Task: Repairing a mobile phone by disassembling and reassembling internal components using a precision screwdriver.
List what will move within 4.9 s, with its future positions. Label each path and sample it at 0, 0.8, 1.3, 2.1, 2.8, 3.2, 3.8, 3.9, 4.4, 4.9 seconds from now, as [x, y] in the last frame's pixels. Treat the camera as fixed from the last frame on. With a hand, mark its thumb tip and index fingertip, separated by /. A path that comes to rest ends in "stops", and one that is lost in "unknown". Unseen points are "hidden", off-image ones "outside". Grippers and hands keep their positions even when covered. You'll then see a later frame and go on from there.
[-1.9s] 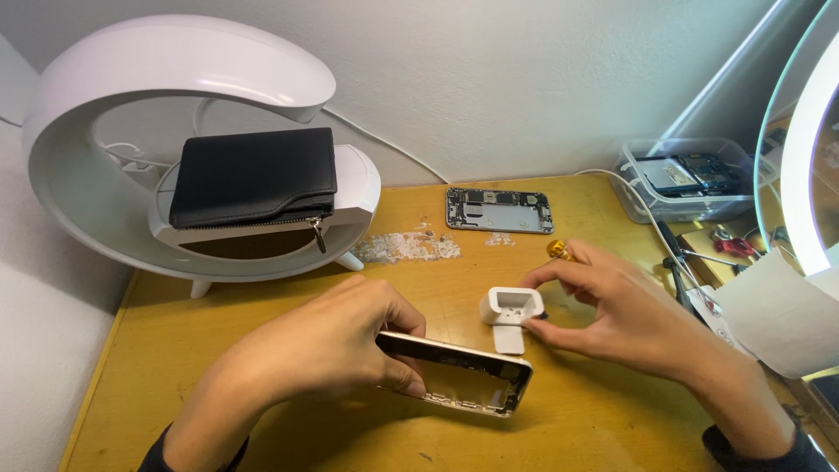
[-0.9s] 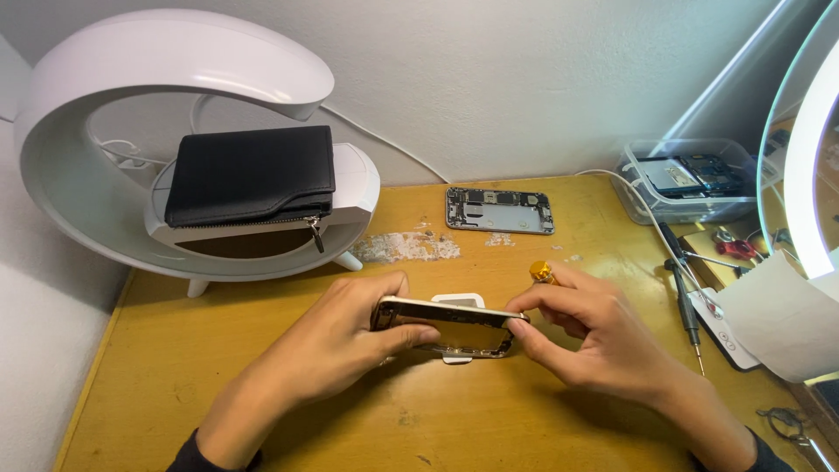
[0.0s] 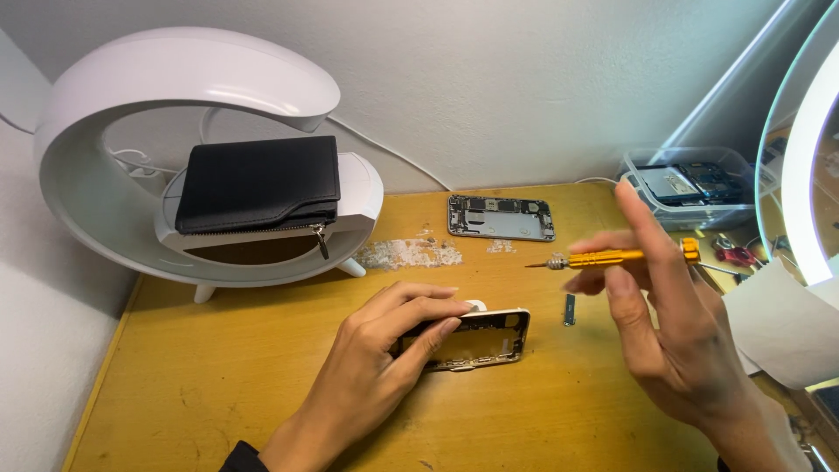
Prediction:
gold precision screwdriver: [613, 258] [538, 319] [537, 319] [512, 321] [515, 307] [512, 316] [515, 307] [513, 312] [511, 304] [511, 297]
right hand: [618, 275]/[624, 191] [524, 332]/[532, 279] [524, 331]/[528, 279] [487, 290]/[503, 299] [492, 308]/[485, 298] [482, 298]/[487, 301] [495, 310]/[491, 302] [477, 305]/[489, 304] [487, 312]/[486, 297] [480, 289]/[480, 279]

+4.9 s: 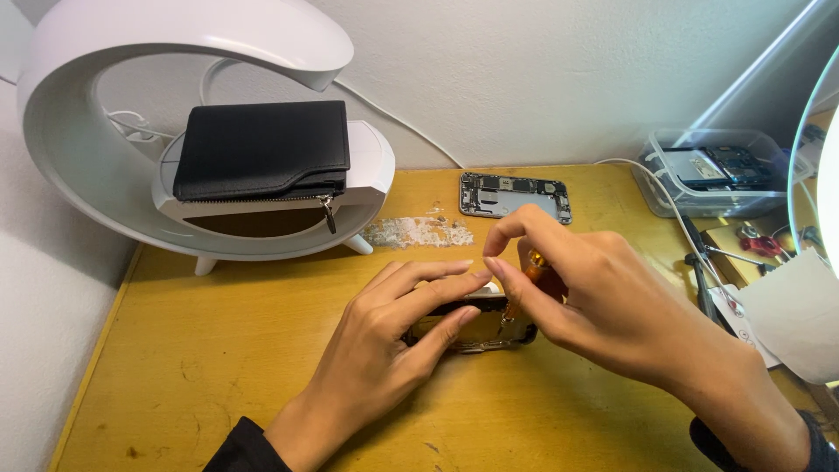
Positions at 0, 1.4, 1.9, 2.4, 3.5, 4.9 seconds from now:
gold precision screwdriver: [527, 282] [534, 289] [527, 306] [526, 300] [526, 287] [520, 287]
left hand: [472, 318]/[487, 273] [464, 317]/[487, 294] [465, 315]/[484, 295] [463, 316]/[485, 294] [462, 319]/[490, 294] [468, 317]/[459, 316]
right hand: [494, 272]/[495, 262] [504, 301]/[505, 281] [491, 286]/[509, 292] [497, 292]/[497, 288] [513, 281]/[505, 278] [502, 275]/[494, 254]

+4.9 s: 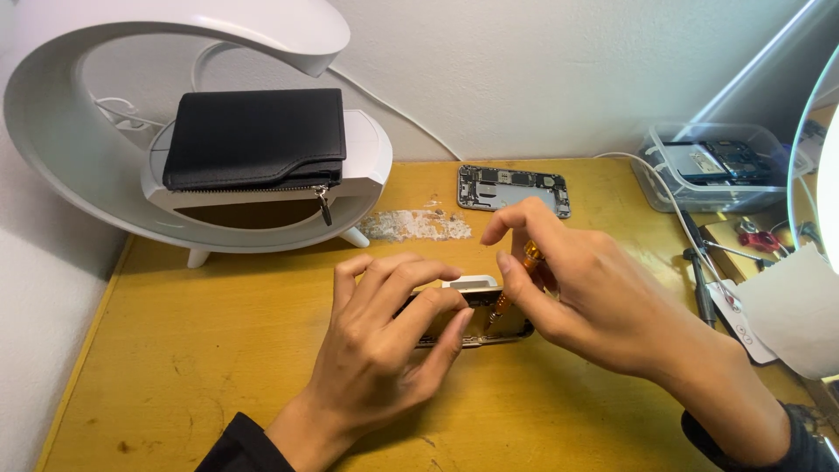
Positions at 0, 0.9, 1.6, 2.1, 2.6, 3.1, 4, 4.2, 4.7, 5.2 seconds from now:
gold precision screwdriver: [518, 281] [508, 296] [513, 290] [502, 297] [508, 282] [508, 284] [510, 271] [508, 274] [510, 268] [496, 280]
left hand: [465, 311]/[456, 309] [467, 314]/[461, 310] [472, 311]/[461, 309] [468, 311]/[460, 307] [469, 311]/[465, 305] [471, 316]/[470, 308] [477, 324]/[469, 320] [479, 322]/[468, 319] [475, 319]/[464, 315] [459, 299]/[454, 295]
right hand: [500, 269]/[492, 248] [480, 279]/[472, 269] [476, 279]/[472, 273] [465, 284]/[457, 276] [490, 294]/[469, 272] [466, 295]/[476, 282] [483, 248]/[472, 227] [481, 249]/[470, 228] [486, 240]/[474, 220] [463, 266]/[457, 239]

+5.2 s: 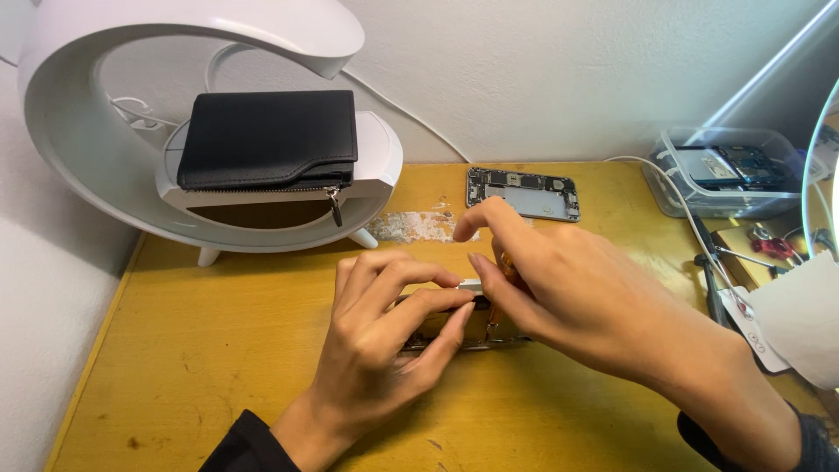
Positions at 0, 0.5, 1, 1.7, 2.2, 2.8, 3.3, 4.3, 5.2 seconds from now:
gold precision screwdriver: [505, 283] [498, 286] [502, 286] [495, 293] [496, 291] [497, 291] [498, 289] [500, 303] [497, 309]
right hand: [472, 269]/[466, 242] [470, 269]/[459, 244] [472, 265]/[462, 241] [471, 277]/[462, 262] [469, 273]/[460, 256] [466, 271]/[459, 253] [476, 268]/[457, 244] [465, 275]/[477, 273] [477, 280]/[477, 271]

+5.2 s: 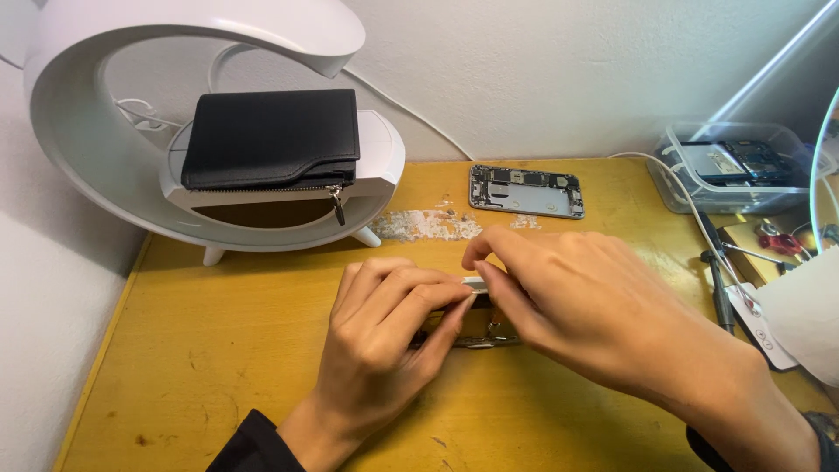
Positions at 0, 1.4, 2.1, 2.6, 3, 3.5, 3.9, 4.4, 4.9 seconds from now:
gold precision screwdriver: [501, 307] [492, 304] [488, 295] [487, 295] [511, 267] [482, 287] [482, 288] [479, 299] [483, 324]
left hand: [464, 294]/[463, 293] [459, 342]/[454, 340] [469, 359]/[460, 351] [467, 349]/[459, 344] [455, 335]/[451, 336] [431, 308]/[436, 323] [432, 306]/[430, 298] [427, 296]/[428, 294] [435, 301]/[432, 303]
right hand: [481, 278]/[481, 269] [466, 280]/[472, 279] [465, 282]/[457, 264] [463, 280]/[455, 263] [495, 232]/[489, 216] [462, 268]/[450, 250] [462, 271]/[449, 254] [455, 275]/[457, 265] [470, 303]/[451, 283]

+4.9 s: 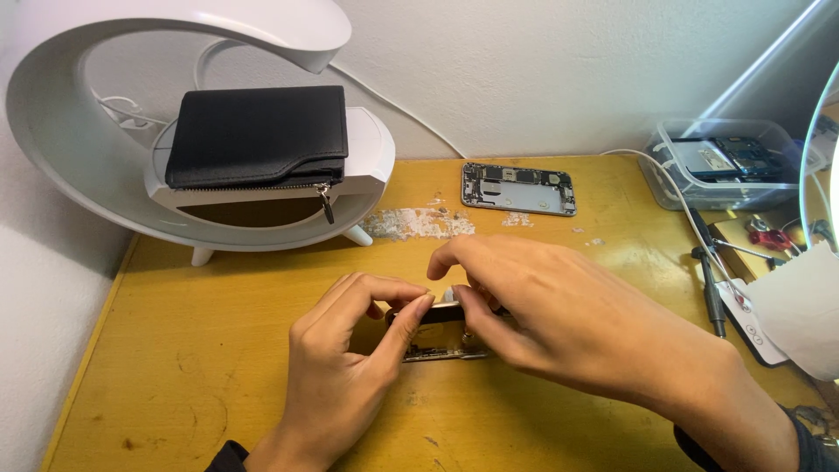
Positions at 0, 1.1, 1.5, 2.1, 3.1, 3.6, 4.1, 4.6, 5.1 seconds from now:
gold precision screwdriver: [475, 321] [473, 327] [474, 328] [474, 328] [503, 284] [498, 289] [499, 279] hidden hidden
left hand: [425, 299]/[423, 301] [430, 304]/[429, 302] [429, 305]/[428, 301] [429, 304]/[429, 303] [458, 338]/[458, 336] [465, 347]/[461, 341] [452, 333]/[446, 327] [437, 317]/[440, 315] [440, 315]/[438, 312]
right hand: [461, 300]/[442, 281] [449, 300]/[452, 285] [466, 307]/[451, 285] [451, 297]/[452, 282] [501, 255]/[485, 232] [495, 261]/[475, 236] [502, 246]/[492, 222] [467, 291]/[454, 281] [454, 310]/[449, 294]

